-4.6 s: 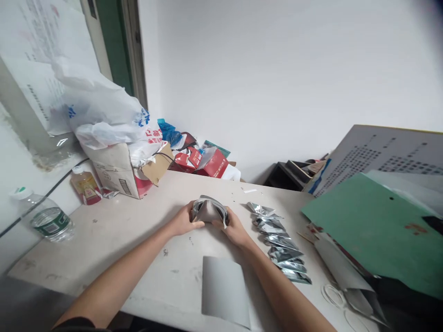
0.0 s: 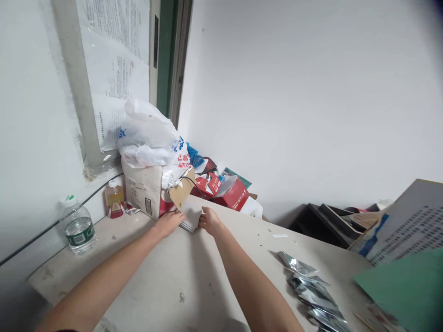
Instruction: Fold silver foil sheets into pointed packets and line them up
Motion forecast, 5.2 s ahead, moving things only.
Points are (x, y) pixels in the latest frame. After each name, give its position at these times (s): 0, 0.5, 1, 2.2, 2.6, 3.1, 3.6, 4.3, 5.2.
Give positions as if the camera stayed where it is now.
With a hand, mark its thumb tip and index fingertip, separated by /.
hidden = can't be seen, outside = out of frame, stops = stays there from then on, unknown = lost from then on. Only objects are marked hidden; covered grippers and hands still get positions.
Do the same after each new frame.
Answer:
single silver foil sheet: hidden hidden hidden (259, 328) (265, 328) outside (249, 319) (242, 302) (244, 307)
left hand: (182, 225)/(183, 221) (175, 225)/(181, 218) (175, 224)/(182, 217) (261, 327)/(272, 330) (244, 277)/outside (258, 331)/outside (254, 315)/(246, 317) (243, 302)/(233, 299) (242, 290)/(233, 292)

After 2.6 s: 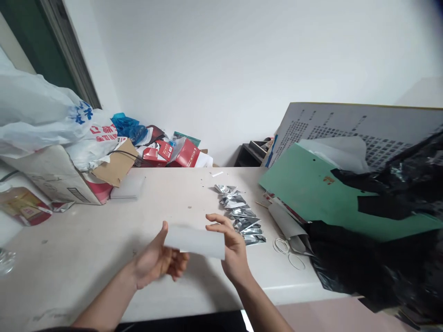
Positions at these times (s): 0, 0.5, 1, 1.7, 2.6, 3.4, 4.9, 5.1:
single silver foil sheet: (196, 242) (196, 253) (186, 241) (182, 233) (183, 236) (185, 242) stops
left hand: (169, 218)/(183, 255) (181, 248)/(183, 254) (179, 239)/(181, 242) (173, 235)/(172, 237) (171, 228)/(170, 232) (169, 231)/(168, 238) stops
right hand: (210, 232)/(204, 229) (205, 247)/(194, 243) (196, 237)/(197, 243) (194, 234)/(195, 242) (196, 227)/(196, 232) (200, 229)/(199, 233) stops

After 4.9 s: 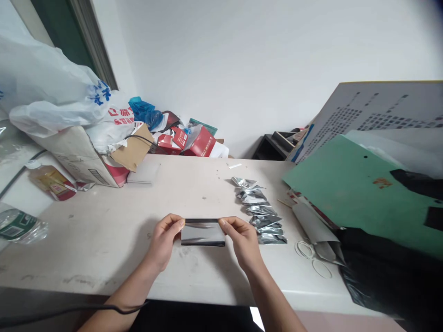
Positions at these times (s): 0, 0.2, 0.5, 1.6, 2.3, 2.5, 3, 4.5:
left hand: (187, 221)/(182, 227) (185, 220)/(180, 226) (184, 218)/(181, 225) (180, 225)/(184, 225) (185, 238)/(197, 245) (185, 238)/(197, 243) (183, 245)/(197, 248) (191, 255)/(198, 245)
right hand: (220, 220)/(219, 226) (218, 220)/(216, 224) (218, 217)/(218, 224) (213, 222)/(213, 227) (210, 228)/(203, 231) (207, 240)/(193, 241) (209, 252)/(193, 242) (208, 254)/(197, 245)

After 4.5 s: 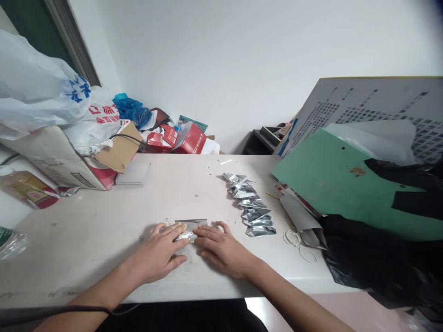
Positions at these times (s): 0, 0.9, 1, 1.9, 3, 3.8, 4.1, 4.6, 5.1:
single silver foil sheet: (190, 230) (191, 231) (192, 228) (194, 263) (197, 250) stops
left hand: (184, 254)/(191, 243) (185, 256)/(191, 241) (182, 257)/(190, 240) (185, 299)/(184, 289) (191, 277)/(202, 257) (190, 271)/(200, 253) (190, 271)/(199, 253) (182, 269)/(192, 254) (175, 263)/(181, 256)
right hand: (201, 251)/(190, 243) (203, 256)/(191, 242) (208, 254)/(195, 241) (203, 303)/(207, 281) (210, 267)/(196, 252) (206, 273)/(196, 255) (205, 274)/(196, 255) (210, 273)/(200, 257) (213, 259)/(208, 259)

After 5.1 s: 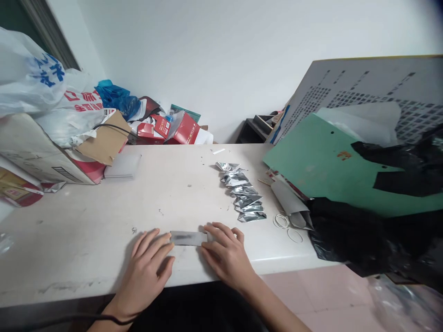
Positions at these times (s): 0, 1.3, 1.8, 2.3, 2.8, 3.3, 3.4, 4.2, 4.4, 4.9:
single silver foil sheet: (188, 238) (190, 223) (190, 223) (190, 222) (188, 223) (190, 222) (190, 223) (188, 223) (190, 223) (191, 227)
left hand: (168, 253)/(174, 246) (179, 234)/(185, 232) (177, 226)/(179, 231) (177, 226)/(179, 232) (177, 226)/(179, 232) (181, 241)/(192, 229) (180, 245)/(189, 231) (176, 243)/(181, 233) (177, 232)/(186, 225) (186, 242)/(189, 237)
right hand: (206, 246)/(202, 247) (203, 231)/(200, 233) (199, 224)/(198, 226) (200, 225)/(198, 228) (199, 226)/(193, 226) (200, 242)/(189, 231) (203, 243)/(193, 231) (201, 226)/(195, 209) (204, 227)/(193, 221) (203, 220)/(200, 207)

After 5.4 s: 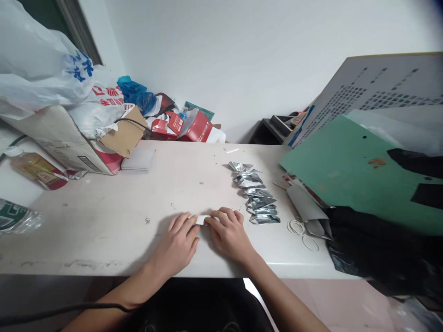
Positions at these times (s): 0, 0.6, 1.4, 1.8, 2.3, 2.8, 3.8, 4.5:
left hand: (195, 236)/(203, 228) (198, 240)/(204, 222) (190, 238)/(202, 235) (202, 239)/(210, 230) (208, 262)/(212, 227) (209, 262)/(212, 225) (208, 258)/(212, 226) (212, 277)/(214, 230)
right hand: (214, 223)/(204, 220) (199, 249)/(196, 217) (218, 231)/(209, 214) (215, 238)/(206, 231) (215, 252)/(205, 235) (217, 251)/(204, 232) (213, 257)/(203, 232) (213, 252)/(203, 232)

